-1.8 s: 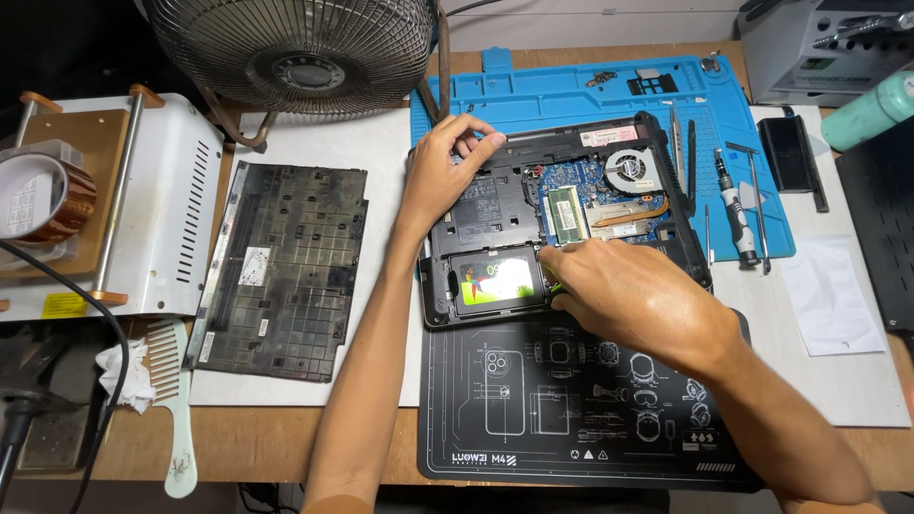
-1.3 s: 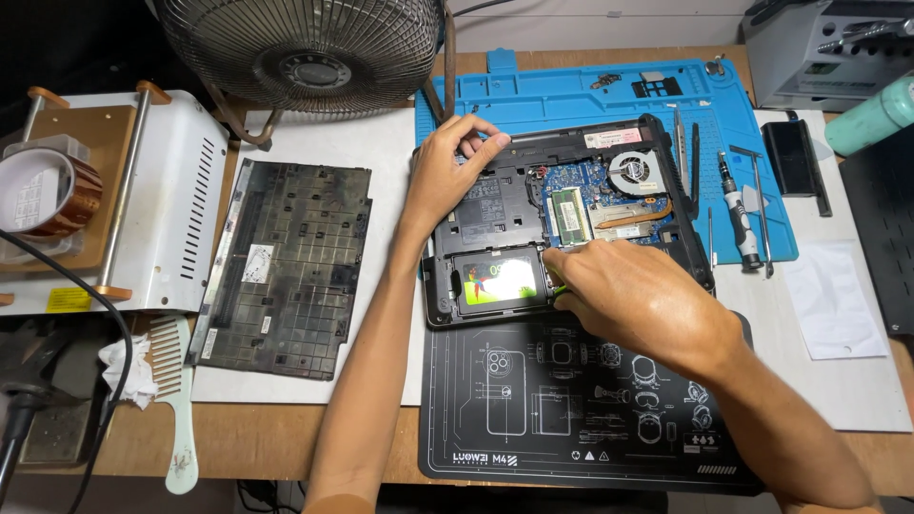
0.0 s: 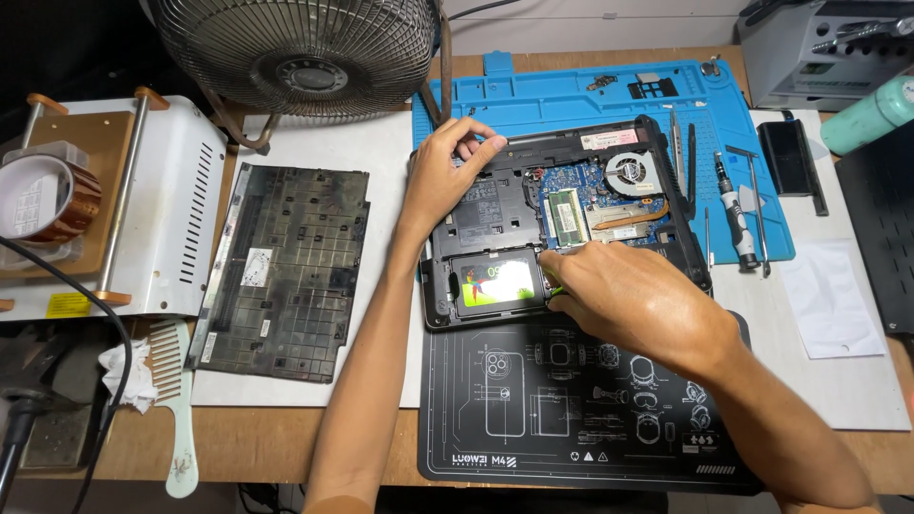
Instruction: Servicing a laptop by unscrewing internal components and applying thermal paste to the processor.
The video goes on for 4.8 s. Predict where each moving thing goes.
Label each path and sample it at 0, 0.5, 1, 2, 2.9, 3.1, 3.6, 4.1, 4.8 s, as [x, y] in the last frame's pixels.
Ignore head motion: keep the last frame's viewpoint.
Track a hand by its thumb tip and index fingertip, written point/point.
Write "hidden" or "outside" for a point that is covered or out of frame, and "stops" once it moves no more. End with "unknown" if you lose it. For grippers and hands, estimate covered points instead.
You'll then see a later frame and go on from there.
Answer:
small dark green screwdriver: [556, 290] [554, 286] [651, 203] [740, 121] [748, 140] stops
right hand: [557, 304]/[567, 280] [549, 303]/[576, 286] [604, 232]/[617, 224] [716, 142]/[722, 129] [698, 111]/[714, 101] [680, 108]/[687, 104] [638, 87]/[653, 66] [625, 101]/[643, 87] [629, 94]/[655, 99]

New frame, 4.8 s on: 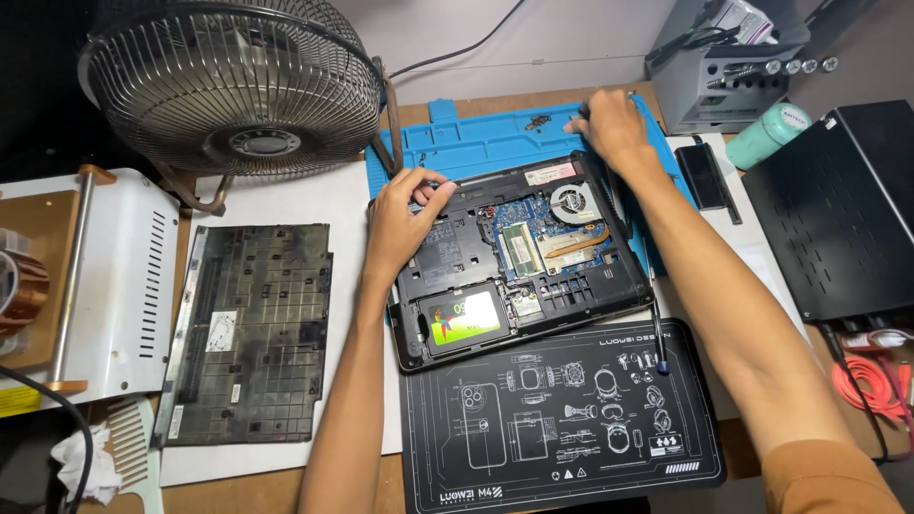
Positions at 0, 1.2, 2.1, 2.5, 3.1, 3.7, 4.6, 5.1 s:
small black plastic cover plate: hidden [674, 266] [647, 357] [649, 358] [619, 371] [618, 364] stops
thin grey pry pick: hidden [630, 264] [629, 329] [616, 347] [620, 339] [631, 323] [630, 325] [628, 316]
right hand: [564, 131]/[588, 134] [635, 271]/[632, 265] [653, 338]/[647, 341] [632, 365]/[624, 348] [649, 370]/[617, 339] [658, 343]/[632, 324] [638, 335]/[640, 340] [641, 324]/[633, 327]

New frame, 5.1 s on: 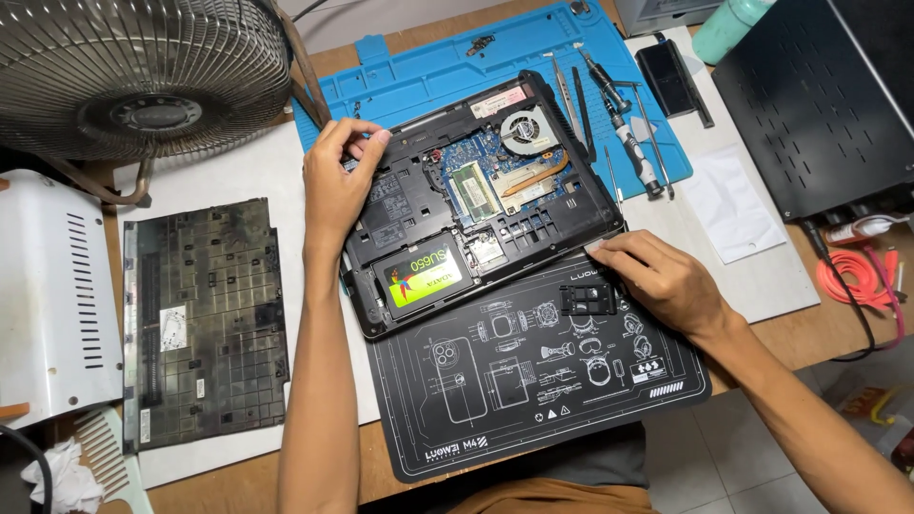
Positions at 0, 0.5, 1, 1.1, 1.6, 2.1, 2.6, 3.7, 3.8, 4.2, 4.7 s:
small black plastic cover plate: [587, 300] [587, 300] [587, 300] [587, 300] [587, 300] [587, 300] [616, 290] [645, 180] [640, 182] [629, 189] hidden
thin grey pry pick: [596, 248] hidden hidden hidden hidden hidden [642, 128] stops
left hand: [387, 133]/[382, 136] [430, 149]/[414, 142] [582, 251]/[579, 203] [581, 247]/[581, 201] [588, 243]/[584, 204] [586, 246]/[581, 204] [593, 246]/[580, 209] [600, 254]/[583, 208] [600, 253]/[582, 209] [598, 253]/[583, 209] [592, 248]/[583, 207]
right hand: [609, 254]/[601, 259] [603, 244]/[598, 211] [601, 246]/[595, 220] [602, 245]/[595, 219] [595, 246]/[594, 217] [599, 286]/[601, 253] [630, 293]/[625, 272] [647, 180]/[661, 168] [644, 183]/[654, 174] [634, 188]/[639, 184] [617, 200]/[614, 194]

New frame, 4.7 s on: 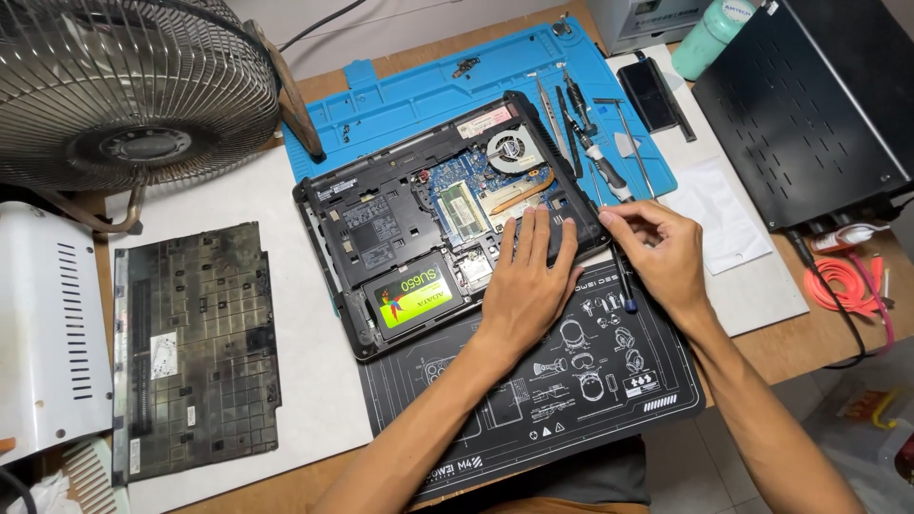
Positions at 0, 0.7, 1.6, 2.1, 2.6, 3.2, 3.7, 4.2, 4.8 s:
white and black precision screwdriver: [600, 160] [600, 160] [600, 160] [600, 160] [600, 160] [598, 174] [646, 197] [646, 202] [643, 186]
left hand: [581, 264]/[571, 224] [574, 263]/[570, 228] [569, 264]/[583, 235] [575, 269]/[588, 247] [576, 277]/[586, 264] [579, 277]/[582, 267] [584, 278]/[581, 268] [578, 261]/[579, 250] [374, 149]/[376, 151]
right hand: [604, 216]/[601, 211] [608, 211]/[596, 212] [652, 193]/[640, 189] [632, 201]/[622, 199] [629, 199]/[625, 195] [621, 202]/[635, 194] [679, 196]/[696, 188] [650, 190]/[659, 177] [653, 172]/[668, 157]

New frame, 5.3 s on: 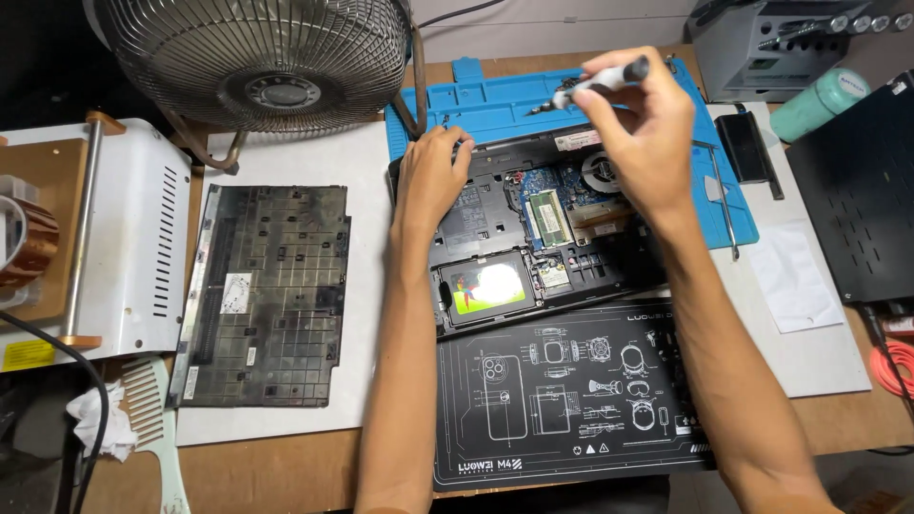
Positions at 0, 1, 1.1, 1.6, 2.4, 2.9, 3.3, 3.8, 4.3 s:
white and black precision screwdriver: [591, 86] [535, 99] [532, 101] [530, 102] [585, 71] [629, 72] [635, 95] [628, 99] [633, 105]
left hand: [468, 142]/[469, 149] [466, 147]/[460, 125] [468, 146]/[462, 124] [468, 147]/[465, 148] [505, 131]/[506, 140] [552, 145]/[544, 150] [570, 164]/[560, 137] [559, 154]/[551, 145] [561, 153]/[552, 144]
right hand: [578, 91]/[586, 75] [531, 101]/[536, 84] [534, 100]/[540, 82] [528, 102]/[531, 82] [581, 67]/[599, 48] [619, 80]/[637, 41] [619, 101]/[632, 83] [619, 104]/[624, 89] [624, 107]/[636, 76]

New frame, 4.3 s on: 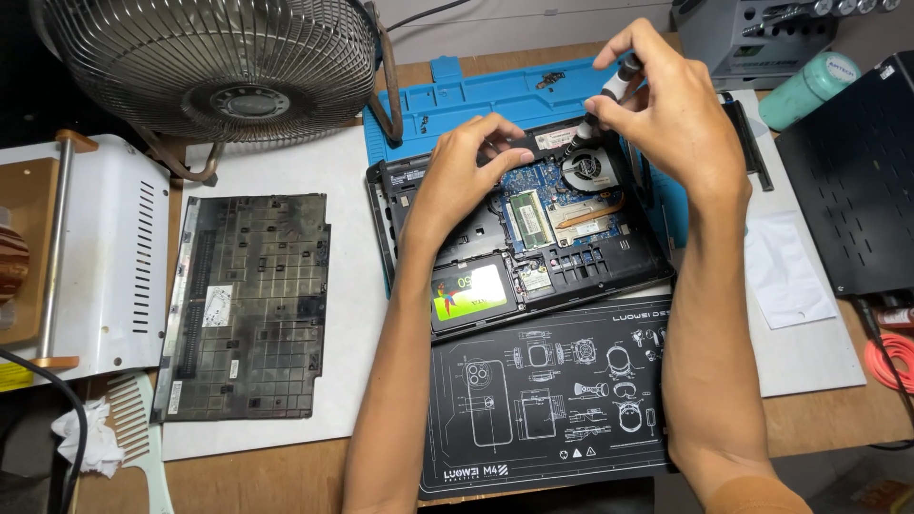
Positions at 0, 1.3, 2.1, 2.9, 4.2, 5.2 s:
left hand: [533, 155]/[524, 147] [527, 151]/[519, 148] [508, 144]/[503, 140] [417, 151]/[419, 149] [434, 155]/[430, 154] [441, 157]/[433, 154]

